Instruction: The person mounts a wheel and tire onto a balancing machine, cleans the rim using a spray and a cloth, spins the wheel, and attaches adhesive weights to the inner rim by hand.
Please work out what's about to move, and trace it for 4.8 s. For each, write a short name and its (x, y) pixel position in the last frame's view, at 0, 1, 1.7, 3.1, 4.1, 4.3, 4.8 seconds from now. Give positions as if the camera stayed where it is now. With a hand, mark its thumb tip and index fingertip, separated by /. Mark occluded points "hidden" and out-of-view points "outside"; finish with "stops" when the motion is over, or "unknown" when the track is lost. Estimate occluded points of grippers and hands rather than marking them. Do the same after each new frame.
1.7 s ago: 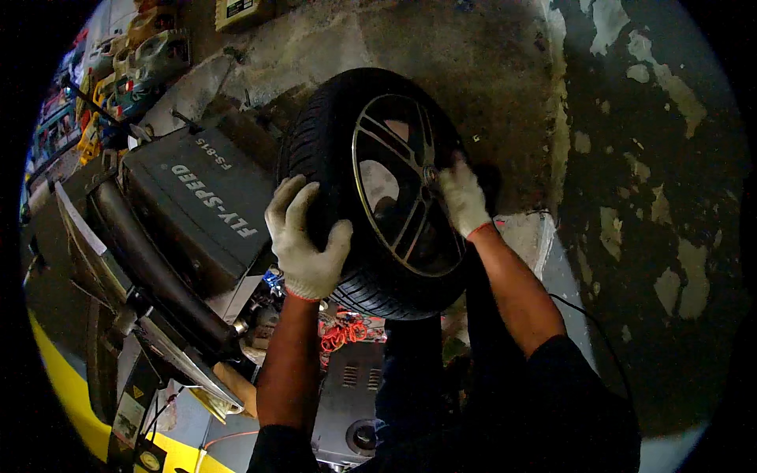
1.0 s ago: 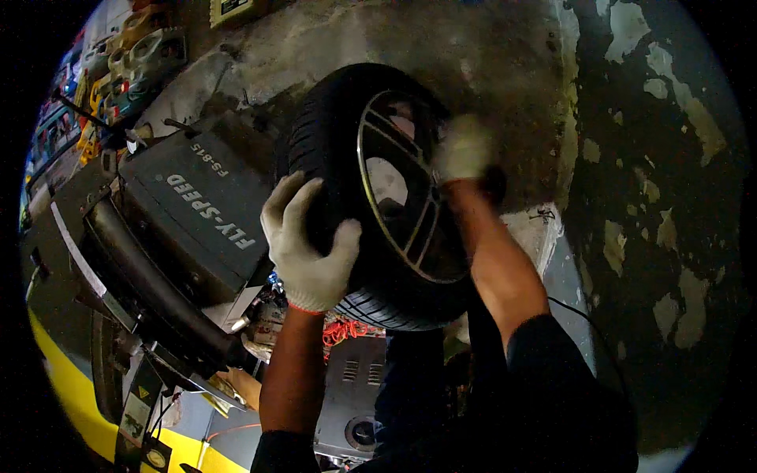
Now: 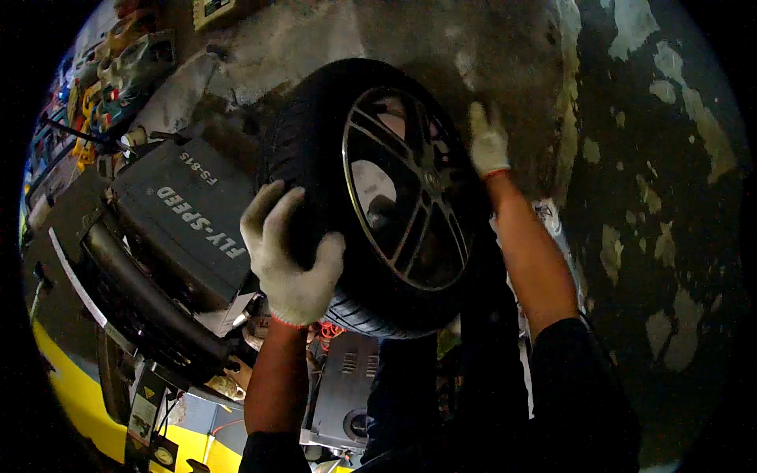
black tire on five-twin-spoke alloy wheel: (373, 196) (143, 96) (135, 55) hidden hidden hidden hidden
alloy wheel with yellow-striped tire: hidden hidden hidden (453, 301) (339, 464) (333, 462) (346, 450)
left hand: (322, 237)/(296, 192) (174, 111)/(135, 132) (161, 17)/(152, 48) (433, 335)/(455, 315) outside/(337, 471) (342, 465)/(339, 455) (341, 457)/(340, 453)
right hand: (473, 104)/(491, 102) (205, 108)/(219, 80) unknown

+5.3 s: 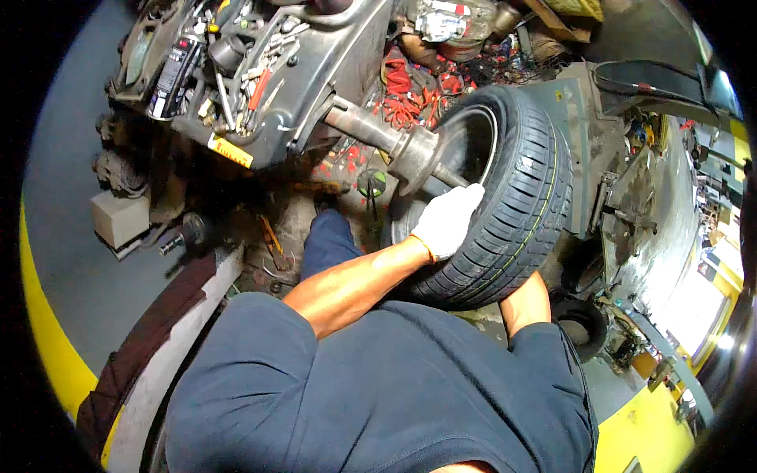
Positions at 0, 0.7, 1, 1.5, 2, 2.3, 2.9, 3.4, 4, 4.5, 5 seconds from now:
alloy wheel with yellow-striped tire: (485, 195) (428, 159) (450, 150) (435, 156) (431, 157) (414, 159) (433, 162) (478, 114) (414, 210) (403, 172) (410, 148)
small metal centering cone: outside outside outside outside (569, 200) (578, 166) (591, 83) hidden hidden hidden hidden
black quick-release wing nut with red levers: outside outside outside outside outside outside outside outside outside (513, 153) (465, 196)
left hand: (473, 207)/(478, 194) (434, 128)/(426, 120) (439, 130)/(451, 124) (437, 127)/(430, 118) (395, 106)/(408, 118) (374, 121)/(382, 122) (443, 126)/(443, 134) (436, 148)/(461, 146) (448, 151)/(450, 131) (398, 117)/(403, 121) (350, 109)/(366, 129)
right hand: (519, 200)/(510, 201) (570, 152)/(574, 157) (262, 52)/(274, 18) (348, 16)/outside (581, 188)/(574, 182) (481, 175)/(474, 176) (614, 77)/(600, 72) outside outside (478, 258)/(475, 158) (453, 222)/(484, 206)

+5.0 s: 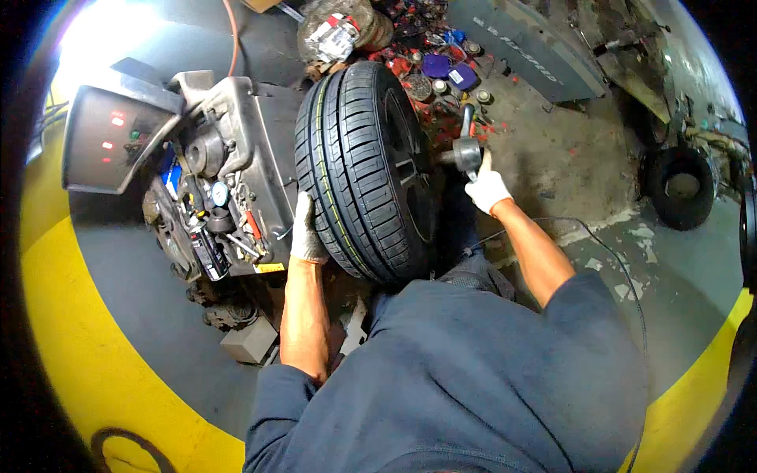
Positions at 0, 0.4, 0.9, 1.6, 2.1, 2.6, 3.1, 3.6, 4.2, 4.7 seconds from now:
alloy wheel with yellow-striped tire: (367, 171) (368, 167) (355, 167) (351, 169) (346, 178) (344, 176) (340, 179) (368, 155) (347, 138) (372, 145)
black quick-release wing nut with red levers: (467, 153) (459, 149) (437, 160) (420, 165) (418, 153) (418, 163) (402, 175) (412, 158) (425, 136) (436, 140)
left hand: (297, 194)/(329, 185) (301, 190)/(333, 178) (297, 190)/(321, 179) (286, 202)/(289, 187) (271, 213)/(274, 196) (266, 212)/(269, 195) (267, 204)/(275, 194) (378, 244)/(364, 228) (300, 157)/(268, 151) (391, 270)/(368, 267)
right hand: (471, 185)/(489, 148) (460, 177)/(484, 146) (433, 174)/(440, 141) (425, 144)/(421, 142) (413, 146)/(415, 131) (426, 201)/(427, 183) (415, 147)/(411, 148) (441, 128)/(438, 106) (427, 162)/(428, 158) (442, 123)/(440, 145)

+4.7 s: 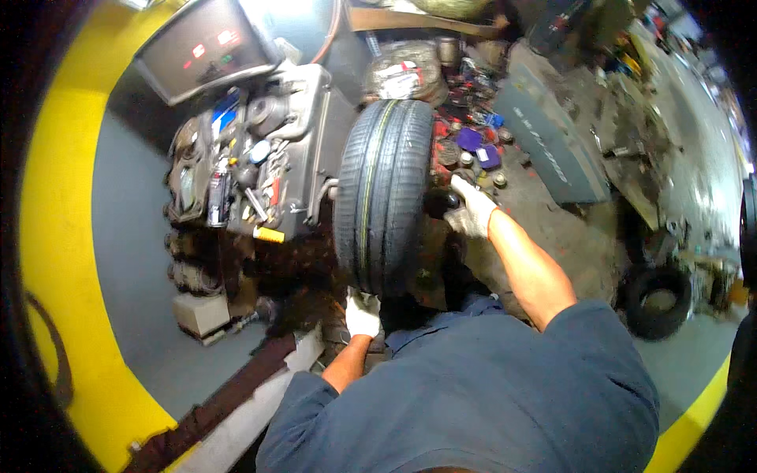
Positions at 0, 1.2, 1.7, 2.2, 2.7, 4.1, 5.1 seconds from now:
alloy wheel with yellow-striped tire: (383, 195) (412, 202) (408, 207) stops
left hand: (367, 302)/(347, 294) (312, 233)/(314, 221) (313, 271)/(322, 263) (325, 356)/(337, 359) (304, 262)/(308, 264) (295, 298)/(297, 298) (296, 291)/(297, 292)
right hand: (453, 188)/(444, 207) (400, 211)/(376, 184) (267, 78)/(262, 65) (246, 147)/(254, 137) (518, 329)/(524, 327) (453, 354)/(450, 356) (442, 356)/(443, 356)

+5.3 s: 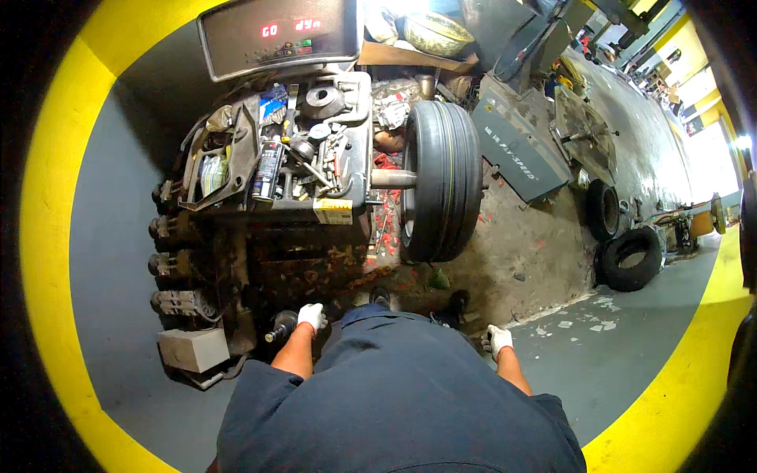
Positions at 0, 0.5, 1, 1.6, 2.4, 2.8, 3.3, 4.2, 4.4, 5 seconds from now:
alloy wheel with yellow-striped tire: (441, 181) (441, 181) (441, 181) (441, 181) (441, 181) (448, 177) (448, 166) (437, 179) (438, 178) (450, 175)
left hand: (322, 305)/(322, 308) (327, 304)/(328, 306) (326, 306)/(326, 308) (326, 307)/(327, 309) (332, 301)/(332, 307) (432, 219)/(419, 212) (446, 184)/(415, 170) (432, 229)/(420, 217) (421, 235)/(419, 230) (437, 227)/(442, 224)
right hand: (489, 327)/(489, 328) (493, 331)/(492, 331) (489, 333)/(489, 334) (489, 331)/(487, 334) (485, 311)/(482, 318) (478, 205)/(489, 207) (479, 182)/(488, 175) (497, 178)/(504, 164) stops

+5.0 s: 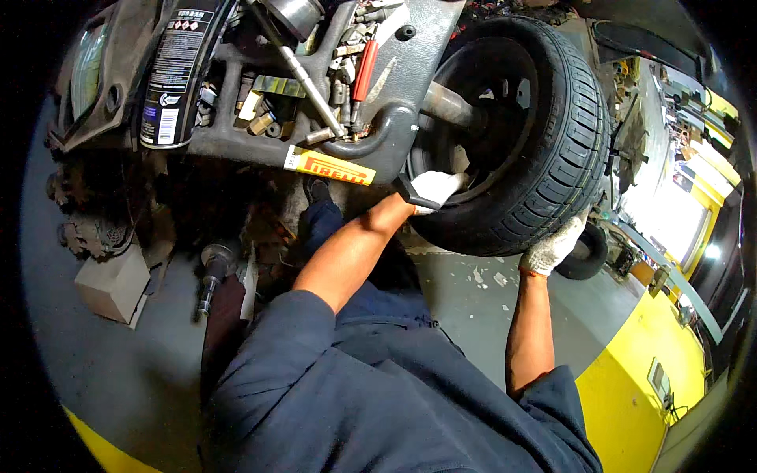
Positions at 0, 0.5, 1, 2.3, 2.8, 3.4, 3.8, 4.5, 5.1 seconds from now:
alloy wheel with yellow-striped tire: (509, 136) (504, 135) (507, 137) (487, 121) (492, 134) (482, 128) (486, 125) (490, 130) (493, 133)
left hand: (455, 189)/(460, 182) (471, 174)/(467, 178) (471, 183)/(465, 172) (505, 158)/(475, 118) (519, 185)/(499, 146) (359, 170)/(336, 139) (179, 126)/(165, 112) (332, 76)/(316, 77) (455, 22)/(446, 52)
right hand: (574, 218)/(584, 200) (616, 133)/(593, 126) (570, 230)/(560, 208) (552, 192)/(563, 180) (539, 198)/(558, 186) (562, 171)/(568, 164) stops

